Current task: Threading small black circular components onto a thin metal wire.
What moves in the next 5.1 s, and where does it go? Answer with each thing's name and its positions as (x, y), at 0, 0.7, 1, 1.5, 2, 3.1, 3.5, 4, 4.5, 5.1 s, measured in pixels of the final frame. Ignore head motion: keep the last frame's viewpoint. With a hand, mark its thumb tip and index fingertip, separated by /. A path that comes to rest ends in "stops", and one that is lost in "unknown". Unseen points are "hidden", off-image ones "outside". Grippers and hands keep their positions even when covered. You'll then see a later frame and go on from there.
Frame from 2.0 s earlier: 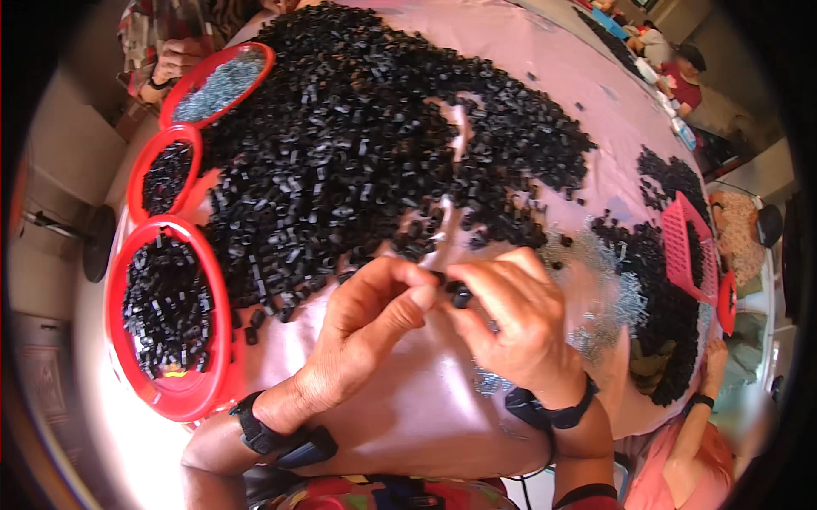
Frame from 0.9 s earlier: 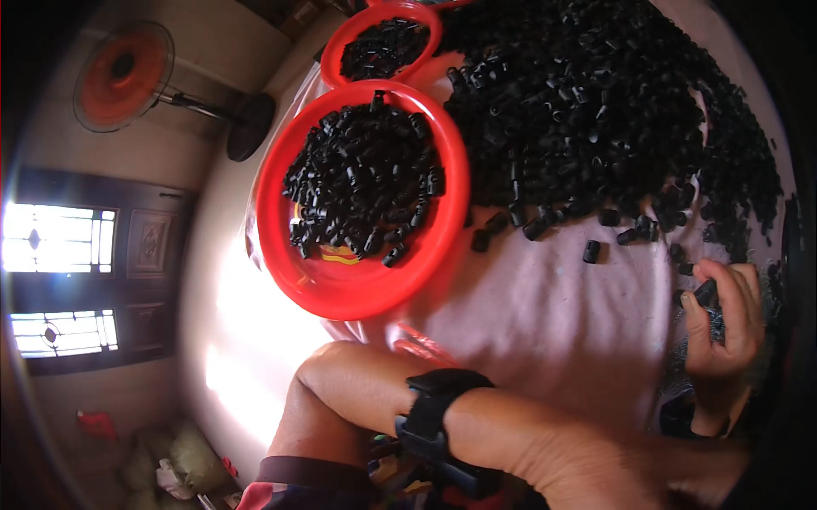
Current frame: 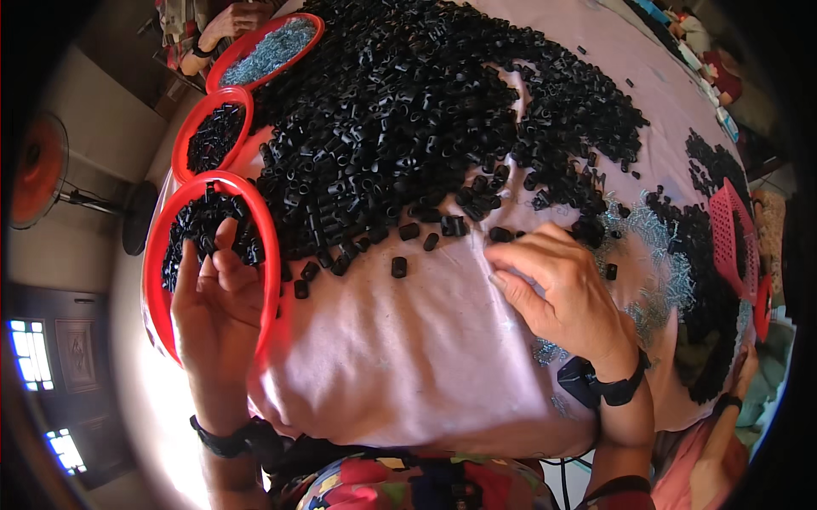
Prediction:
small black plastic sleeve: hidden hidden hidden hidden (509, 265) (509, 265) (500, 263) (471, 259) (491, 279) (492, 279)
small metal wire spring: hidden hidden hidden hidden hidden hidden hidden (511, 264) (497, 277) (495, 275)
left hand: (184, 245)/(227, 220) (383, 272)/(385, 238) (467, 305)/(483, 255) (531, 393)/(575, 341) (444, 269)/(470, 234) (469, 236)/(478, 216) (480, 274)/(501, 249) (470, 263)/(483, 245) (478, 277)/(491, 263) (479, 276)/(498, 278)
right hand: (493, 276)/(495, 258) (542, 254)/(547, 254) (519, 281)/(531, 278) (528, 249)/(515, 212) (534, 287)/(536, 277) (537, 258)/(539, 253) (539, 248)/(534, 243) (523, 272)/(525, 257) (510, 286)/(510, 269) (512, 279)/(508, 253)

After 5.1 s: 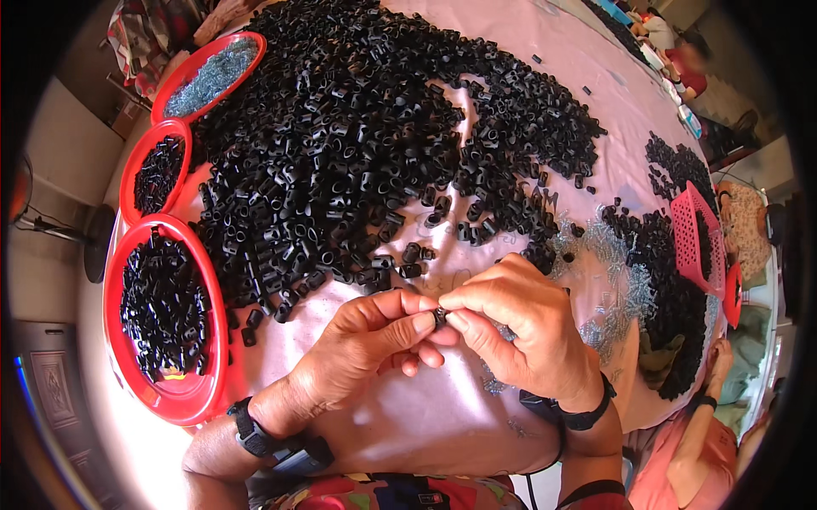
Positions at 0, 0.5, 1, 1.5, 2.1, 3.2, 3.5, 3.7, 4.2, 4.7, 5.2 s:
small black plastic sleeve: (438, 316) (415, 296) (412, 291) (422, 301) (427, 308) (428, 310) (430, 312) (429, 310) (429, 317) (432, 322) (430, 312)
small metal wire spring: (440, 314) (415, 292) (413, 289) (423, 299) hidden hidden hidden hidden hidden hidden hidden
left hand: (424, 315)/(445, 312) (400, 292)/(419, 290) (402, 293)/(419, 288) (410, 302)/(424, 294) (415, 309)/(428, 300) (418, 313)/(432, 303) (421, 319)/(428, 303) (419, 317)/(427, 300) (423, 328)/(427, 310) (429, 333)/(425, 319) (426, 319)/(430, 307)
right hand: (458, 317)/(451, 294) (454, 299)/(434, 266) (458, 290)/(441, 266) (457, 286)/(451, 278) (448, 311)/(439, 293) (451, 307)/(444, 296) (449, 310)/(443, 298) (449, 311)/(445, 297) (451, 316)/(447, 313) (453, 324)/(458, 324) (449, 320)/(438, 294)

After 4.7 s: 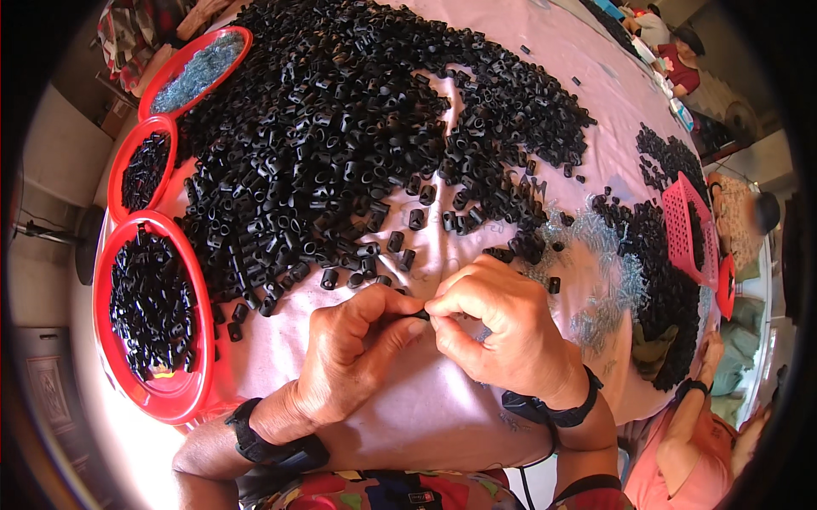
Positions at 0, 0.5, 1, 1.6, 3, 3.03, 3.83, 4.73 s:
left hand: (416, 326)/(412, 311) (412, 311)/(417, 299) (411, 305)/(423, 300) (410, 310)/(435, 305) (415, 309)/(439, 316) (415, 308)/(439, 317) (361, 294)/(397, 301) (318, 305)/(286, 236)
right hand: (441, 315)/(445, 315) (436, 311)/(423, 284) (425, 322)/(411, 279) (418, 334)/(411, 278) (427, 312)/(423, 268) (425, 313)/(423, 266) (409, 330)/(412, 268) (478, 283)/(485, 283)

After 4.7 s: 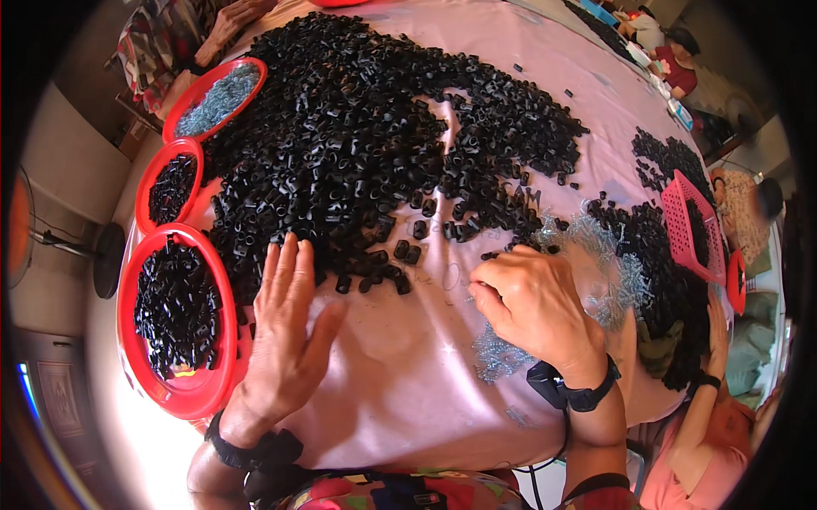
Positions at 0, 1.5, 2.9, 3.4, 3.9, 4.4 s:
left hand: (331, 308)/(301, 247) (372, 348)/(362, 283) (381, 302)/(387, 249) (389, 341)/(412, 302) (356, 355)/(358, 327) (385, 364)/(391, 318)
right hand: (477, 285)/(483, 285) (465, 290)/(475, 293) (468, 293)/(473, 292) (473, 287)/(480, 287) (455, 316)/(459, 310) (442, 346)/(450, 344)

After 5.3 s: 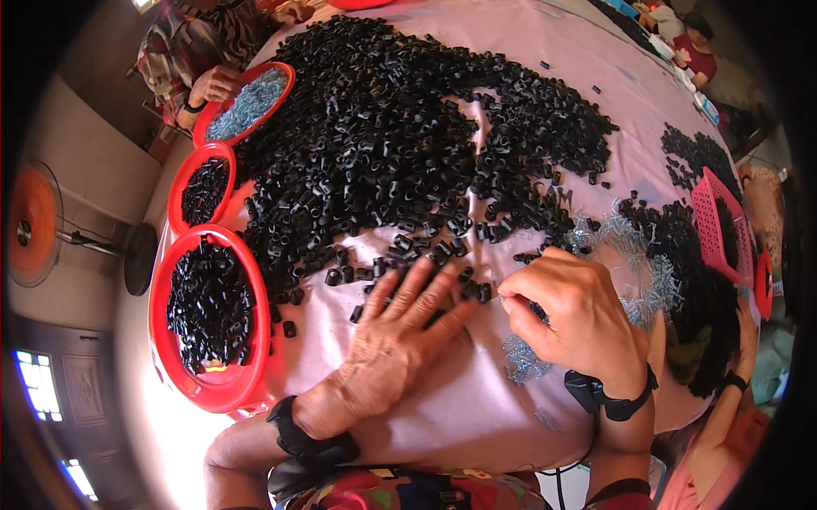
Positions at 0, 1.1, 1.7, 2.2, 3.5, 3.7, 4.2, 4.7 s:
handful of black plastic pieces: (511, 210) (511, 210) (529, 211) (504, 233) (469, 273) stops
left hand: (444, 341)/(470, 302) (406, 246)/(405, 182) (540, 234)/(537, 169) (505, 238)/(511, 215) (396, 422)/(377, 338) (380, 420)/(352, 337) (443, 345)/(450, 329) (446, 311)/(456, 293)
right hand: (515, 296)/(527, 297) (583, 248)/(589, 244) (598, 236)/(602, 231) (581, 241)/(585, 238) (514, 292)/(520, 298) (502, 306)/(508, 310) (504, 299)/(510, 298) (507, 301)/(507, 293)

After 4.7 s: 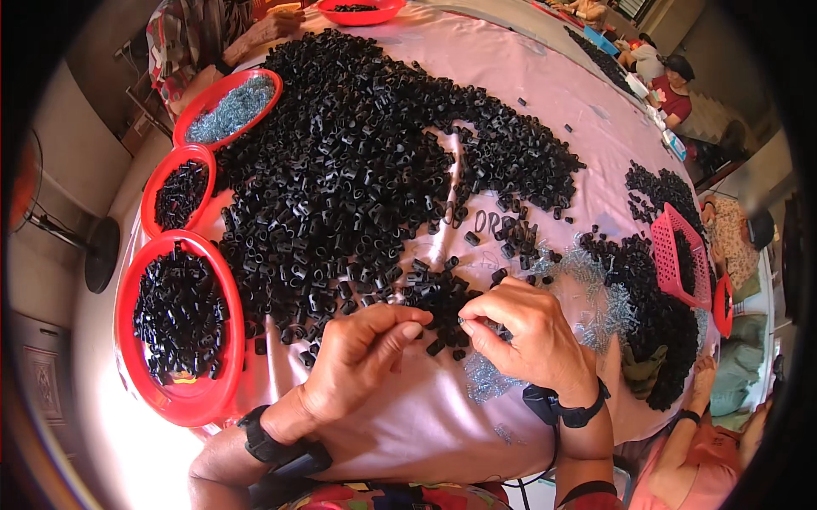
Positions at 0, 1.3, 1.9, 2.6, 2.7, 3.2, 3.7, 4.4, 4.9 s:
small black plastic sleeve: hidden (426, 348) (425, 342) (391, 299) (391, 300) (408, 319) (421, 337) stops
left hand: (415, 332)/(423, 316) (410, 333)/(422, 331) (414, 343)/(431, 333) (376, 302)/(393, 293) (376, 301)/(392, 293) (393, 319)/(408, 307) (412, 339)/(426, 326) (416, 344)/(428, 330) (420, 349)/(429, 335)
right hand: (472, 324)/(472, 317) (444, 351)/(439, 339) (447, 344)/(434, 325) (471, 335)/(473, 326) (471, 343)/(471, 334) (450, 356)/(460, 346) (453, 344)/(457, 332) (451, 345)/(437, 327) (450, 345)/(437, 330)

